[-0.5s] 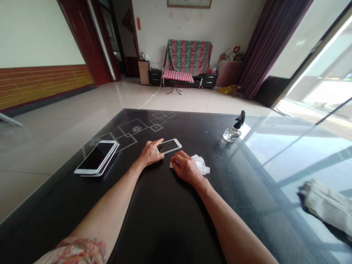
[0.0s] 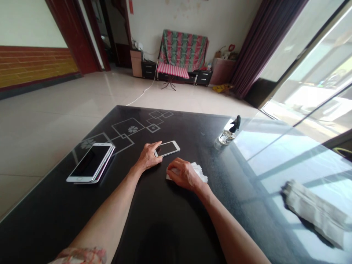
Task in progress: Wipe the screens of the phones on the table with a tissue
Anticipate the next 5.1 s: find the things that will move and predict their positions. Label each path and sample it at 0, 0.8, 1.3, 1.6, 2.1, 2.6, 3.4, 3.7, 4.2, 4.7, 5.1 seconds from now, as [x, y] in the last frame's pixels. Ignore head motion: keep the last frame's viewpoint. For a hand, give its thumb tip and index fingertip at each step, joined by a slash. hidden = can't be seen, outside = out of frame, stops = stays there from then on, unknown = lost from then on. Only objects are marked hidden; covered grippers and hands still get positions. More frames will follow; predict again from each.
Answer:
small white phone: [167, 149] [166, 149] [167, 147] [185, 143] [210, 142] stops
large white phone: [91, 162] [91, 162] [91, 162] [91, 162] [91, 162] [91, 162] [96, 158] [96, 158] [139, 153] [166, 156] [168, 156]
white tissue: [195, 172] [186, 175] [186, 175] [186, 175] [186, 175] [186, 175] [186, 175] [186, 175] [186, 175] [187, 176] [192, 178]
left hand: [160, 156]/[162, 142] [157, 150]/[158, 140] [157, 150]/[157, 140] [180, 147]/[184, 143] [205, 145]/[208, 141] [165, 151]/[170, 145] [101, 167]/[88, 158] [98, 168]/[88, 156] [144, 160]/[131, 149] [170, 163]/[162, 150] [173, 162]/[164, 149]
right hand: [171, 170]/[169, 171] [174, 157]/[170, 144] [169, 156]/[171, 146] [185, 150]/[189, 143] [206, 146]/[212, 143] [186, 161]/[184, 158] [118, 175]/[112, 163] [115, 172]/[109, 159] [148, 159]/[145, 148] [182, 162]/[178, 158] [181, 167]/[179, 164]

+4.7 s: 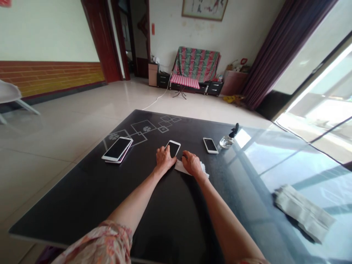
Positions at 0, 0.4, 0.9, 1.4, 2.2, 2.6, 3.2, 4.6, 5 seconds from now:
large white phone: [172, 150] [174, 151] [175, 150] [176, 150] [179, 154] stops
white tissue: [187, 167] [191, 168] [191, 167] [200, 166] [200, 165] [201, 166] [195, 148] [191, 147] [191, 147]
left hand: [174, 157]/[169, 146] [177, 157]/[171, 146] [176, 156]/[171, 145] [178, 155]/[172, 145] [170, 152]/[175, 147] stops
right hand: [184, 157]/[182, 153] [183, 159]/[182, 157] [183, 160]/[182, 158] [184, 161]/[183, 160] [187, 158]/[185, 156] [185, 157]/[183, 157] [179, 142]/[178, 143] [175, 143]/[174, 144] [175, 144]/[175, 145]

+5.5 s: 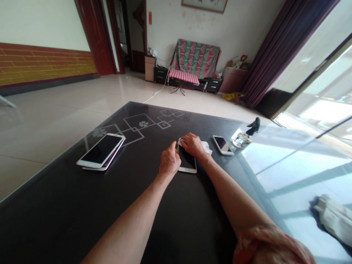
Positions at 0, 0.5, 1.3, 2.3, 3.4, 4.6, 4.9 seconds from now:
white tissue: [204, 147] [212, 151] [212, 150] [216, 155] [213, 151] [209, 145] [211, 147]
right hand: [183, 140]/[181, 142] [192, 142]/[191, 141] [195, 144]/[193, 143] [197, 148]/[194, 147] [195, 145]/[191, 144] [192, 145]/[188, 145] [192, 146]/[188, 146]

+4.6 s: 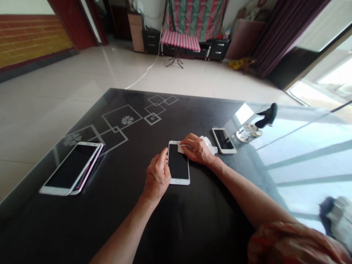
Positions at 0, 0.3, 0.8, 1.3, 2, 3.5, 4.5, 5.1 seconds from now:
white tissue: [206, 146] [208, 148] [209, 149] [210, 153] [211, 155] [209, 153] [205, 145] [207, 155]
right hand: [184, 146]/[180, 146] [185, 148]/[179, 148] [186, 150]/[181, 149] [187, 154]/[181, 153] [187, 155]/[181, 153] [185, 156]/[180, 152] [180, 142]/[178, 141] [179, 161]/[175, 159]

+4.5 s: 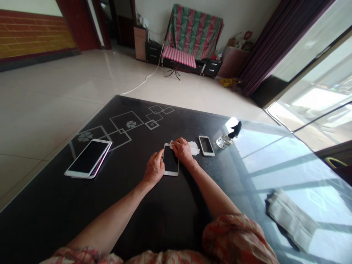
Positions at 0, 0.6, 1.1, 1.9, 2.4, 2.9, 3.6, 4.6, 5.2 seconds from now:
white tissue: [191, 148] [192, 155] [188, 152] [186, 151] [187, 160] [190, 165] [194, 164] [197, 162] [191, 151]
right hand: [173, 145]/[171, 145] [171, 159]/[169, 157] [167, 155]/[165, 154] [166, 150]/[164, 150] [165, 163]/[163, 161] [168, 172]/[165, 169] [174, 169]/[171, 167] [177, 165]/[174, 163] [170, 148]/[170, 148]

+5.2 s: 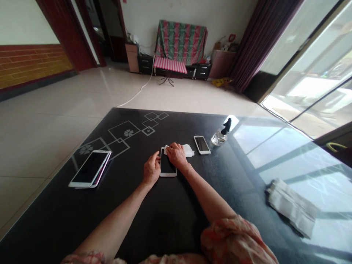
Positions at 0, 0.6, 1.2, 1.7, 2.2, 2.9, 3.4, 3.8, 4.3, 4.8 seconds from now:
white tissue: [186, 151] [190, 168] [185, 156] [184, 155] [185, 158] [191, 154] [183, 152] [191, 153] [194, 165] [192, 154]
left hand: [155, 162]/[159, 152] [156, 157]/[162, 154] [156, 153]/[160, 151] [153, 154]/[160, 151] [153, 155]/[160, 152] [155, 154]/[160, 152] [155, 153]/[159, 152] stops
right hand: [167, 150]/[166, 151] [167, 168]/[167, 168] [164, 153]/[164, 154] [163, 155]/[162, 155] [164, 159]/[162, 158] [173, 149]/[172, 150] [164, 149]/[164, 150] [174, 147]/[172, 147] [174, 162]/[172, 161] [173, 150]/[171, 150]

